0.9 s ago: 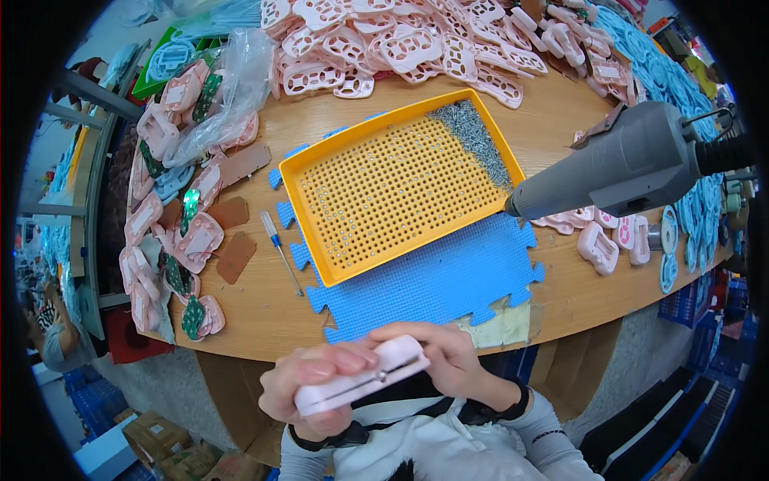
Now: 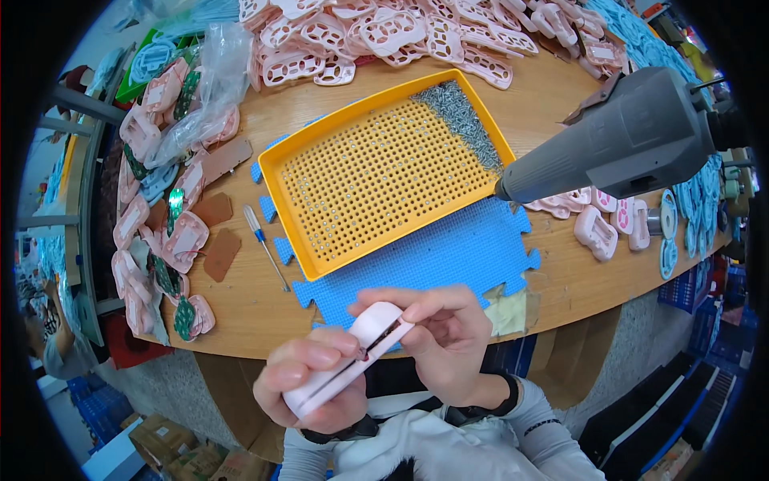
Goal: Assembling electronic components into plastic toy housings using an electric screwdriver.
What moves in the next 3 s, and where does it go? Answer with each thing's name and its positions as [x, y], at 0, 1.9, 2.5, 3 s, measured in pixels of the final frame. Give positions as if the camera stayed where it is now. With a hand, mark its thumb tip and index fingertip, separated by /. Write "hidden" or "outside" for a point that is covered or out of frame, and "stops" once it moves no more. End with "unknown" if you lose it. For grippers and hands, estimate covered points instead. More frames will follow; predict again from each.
pink toy game controller housing: [348, 360] [406, 342] [382, 306] [397, 340]
left hand: [306, 440]/[277, 370] [417, 348]/[405, 319] [341, 310]/[360, 280] [359, 358]/[348, 302]
right hand: [400, 336]/[405, 312] [400, 354]/[386, 315] [409, 311]/[397, 264] [438, 331]/[422, 284]

